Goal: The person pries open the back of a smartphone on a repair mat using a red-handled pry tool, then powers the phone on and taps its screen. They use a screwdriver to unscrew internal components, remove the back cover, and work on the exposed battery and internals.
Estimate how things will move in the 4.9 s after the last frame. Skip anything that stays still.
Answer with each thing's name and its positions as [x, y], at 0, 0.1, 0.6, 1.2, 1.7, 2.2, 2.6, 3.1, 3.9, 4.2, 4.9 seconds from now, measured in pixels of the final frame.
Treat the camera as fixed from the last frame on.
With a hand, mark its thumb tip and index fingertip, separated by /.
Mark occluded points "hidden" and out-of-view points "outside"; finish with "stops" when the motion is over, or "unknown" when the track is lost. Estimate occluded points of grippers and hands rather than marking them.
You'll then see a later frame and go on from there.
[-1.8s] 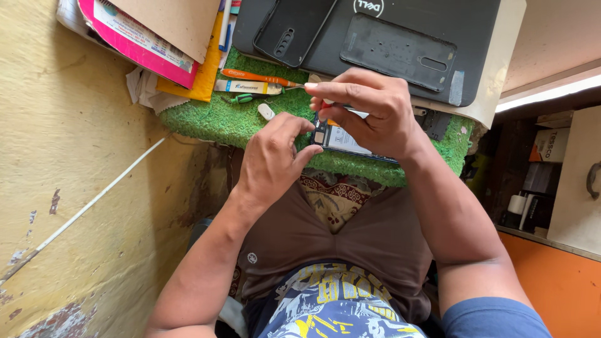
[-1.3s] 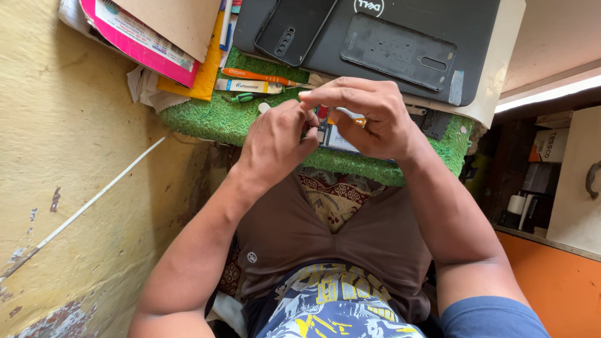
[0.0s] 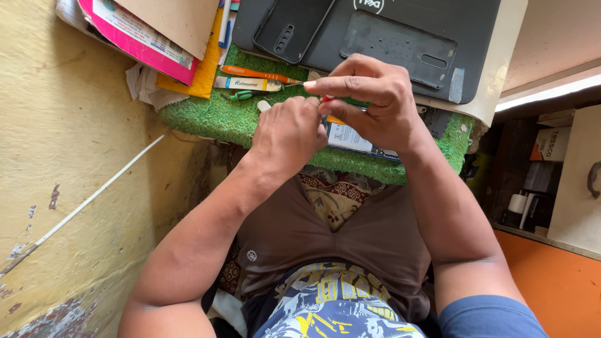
red and white screwdriver: [326, 100] [328, 92] [353, 72] [351, 70] [340, 89] [340, 93] [329, 113] [327, 110] [333, 100] [331, 102] [354, 74]
left hand: [315, 120]/[311, 112] [313, 120]/[310, 116] [313, 124]/[307, 123] [299, 117]/[293, 117] [297, 119]/[294, 116] [319, 140]/[310, 125] [321, 142]/[314, 126] [323, 140]/[315, 122] [320, 124]/[313, 114] stops
right hand: [320, 109]/[314, 83] [324, 98]/[317, 75] [357, 63]/[362, 41] [346, 68]/[350, 45] [334, 83]/[329, 57] [326, 97]/[330, 77] [337, 114]/[318, 102] [329, 112]/[315, 95] [324, 109]/[317, 82] [332, 110]/[319, 82] [360, 65]/[354, 44]

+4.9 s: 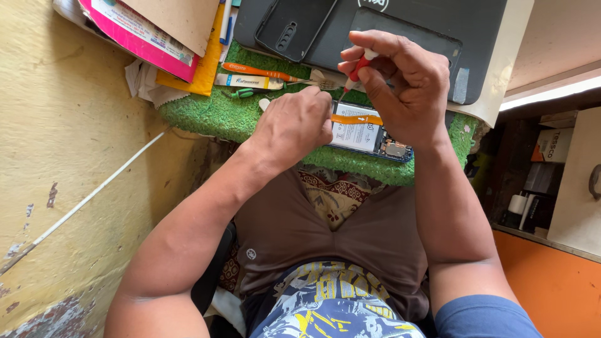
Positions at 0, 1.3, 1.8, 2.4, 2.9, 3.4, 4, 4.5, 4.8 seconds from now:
red and white screwdriver: [357, 72] [337, 84] [337, 84] [338, 76] [366, 49] [351, 59] [355, 56] [386, 73] [394, 98]
left hand: [323, 119]/[317, 113] [305, 108]/[295, 104] [303, 106]/[289, 100] [309, 97]/[280, 85] [289, 95]/[285, 90] [291, 100]/[299, 89] [313, 108]/[299, 112] [310, 112]/[299, 109] [305, 114]/[302, 109]
right hand: [363, 64]/[357, 43] [323, 113]/[317, 100] [324, 117]/[319, 102] [318, 106]/[320, 94] [338, 86]/[344, 77] [332, 91]/[333, 79] [335, 77]/[341, 76] [353, 123]/[369, 86] [366, 163]/[381, 101]

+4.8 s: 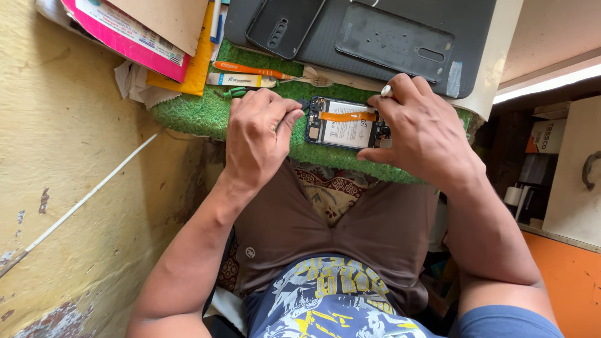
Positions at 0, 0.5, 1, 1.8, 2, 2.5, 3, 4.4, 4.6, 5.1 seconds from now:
opened blue smartphone: [353, 124] [360, 125] [326, 61] [342, 82] [348, 85] [375, 91] [370, 92] [321, 78] [321, 77] [323, 82]
red and white screwdriver: [388, 93] [395, 97] [388, 112] [380, 123] stops
flat metal pry tool: hidden hidden hidden hidden hidden [388, 161] hidden [363, 136] [362, 139] [356, 142]
left hand: [300, 112]/[296, 107] [348, 137]/[346, 116] [333, 97]/[329, 75] [320, 103]/[345, 80] [317, 98]/[359, 76] [356, 135]/[320, 67] [362, 131]/[317, 62] [276, 79]/[344, 60] [281, 80]/[347, 63] [280, 82]/[348, 69]
right hand: [361, 160]/[375, 97] [389, 142]/[375, 89] [398, 135]/[371, 134] [408, 107]/[409, 97] [405, 103]/[412, 105] [392, 165]/[395, 165] [396, 163]/[397, 162] [375, 139]/[374, 131] [375, 140]/[373, 134] [368, 145]/[364, 139]

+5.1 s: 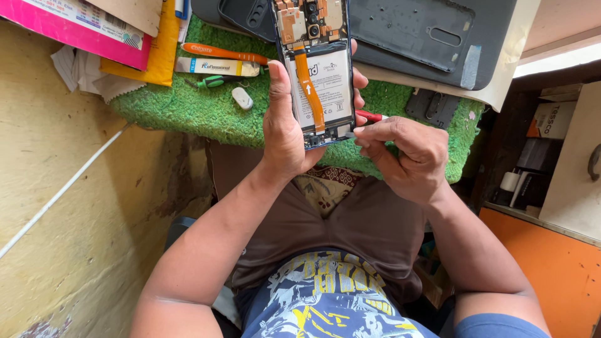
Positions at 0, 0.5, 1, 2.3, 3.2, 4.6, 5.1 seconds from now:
flat metal pry tool: [352, 134] [358, 133] [355, 136] [359, 135] [337, 142] [322, 148] [315, 147]
left hand: [265, 68]/[345, 51] [267, 66]/[349, 50] [267, 66]/[350, 51] [273, 68]/[351, 51] [275, 72]/[351, 55] [278, 71]/[355, 53] [269, 72]/[348, 50]
right hand: [365, 137]/[362, 131] [368, 132]/[369, 129] [366, 135]/[363, 132] [371, 134]/[368, 132] [354, 142]/[347, 140] [336, 150]/[330, 145] [327, 149]/[324, 146]

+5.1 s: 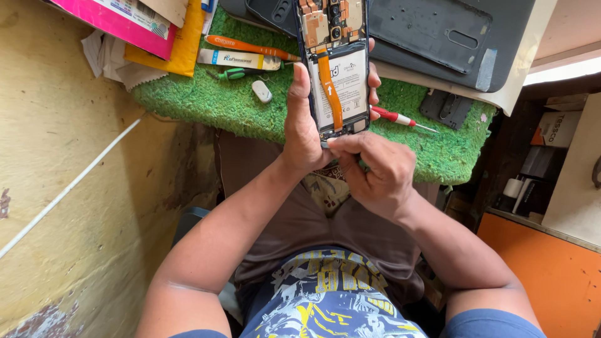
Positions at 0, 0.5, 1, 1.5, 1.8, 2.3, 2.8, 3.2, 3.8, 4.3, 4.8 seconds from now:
opened blue smartphone: [336, 66] [329, 64] [331, 65] [320, 65] [314, 69] [306, 73] [310, 79] [306, 79] [301, 79] [320, 70] [343, 79]
flat metal pry tool: [327, 144] [330, 146] [326, 144] [343, 136] [355, 131] [376, 122] [376, 122] [376, 122] [376, 122] [363, 125] [352, 128]
left hand: [287, 67]/[363, 50] [282, 64]/[360, 45] [285, 68]/[359, 48] [275, 64]/[348, 44] [270, 74]/[339, 42] [271, 101]/[323, 44] [284, 124]/[328, 50] [270, 112]/[329, 47] [272, 106]/[318, 49] [283, 70]/[343, 56] [310, 74]/[367, 88]
right hand: [338, 146]/[335, 143] [343, 146]/[344, 143] [337, 148]/[336, 144] [388, 127]/[390, 122] [370, 128]/[376, 116] [349, 157]/[346, 152] [346, 159]/[354, 155] [366, 154]/[373, 150] [378, 148]/[378, 149] [381, 134]/[376, 125] [359, 128]/[362, 119]

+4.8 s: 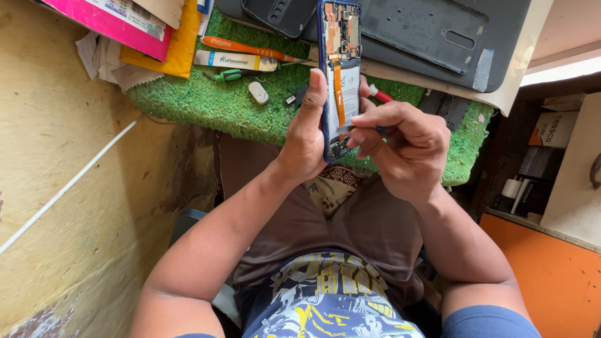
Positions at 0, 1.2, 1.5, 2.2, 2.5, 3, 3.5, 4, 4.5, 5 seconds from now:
opened blue smartphone: [341, 80] [342, 76] [346, 77] [341, 75] [344, 75] [340, 74] [344, 74] [342, 73] [337, 72] [328, 73]
flat metal pry tool: [349, 129] [330, 148] [332, 143] [333, 140] [333, 139] hidden hidden hidden [330, 144] [326, 150]
left hand: [307, 75]/[365, 89] [307, 73]/[361, 92] [312, 78]/[364, 95] [307, 74]/[360, 91] [310, 73]/[363, 79] [304, 72]/[359, 91] [308, 72]/[359, 70] [305, 71]/[361, 91] [295, 65]/[361, 70] [270, 72]/[351, 47]
right hand: [357, 129]/[360, 120] [341, 156]/[334, 152] [341, 138]/[344, 136] [339, 152]/[332, 148] [341, 135]/[342, 132] [341, 154]/[329, 148] [344, 142]/[334, 144] [348, 148]/[331, 145] [343, 142]/[340, 143] [337, 148]/[335, 146]

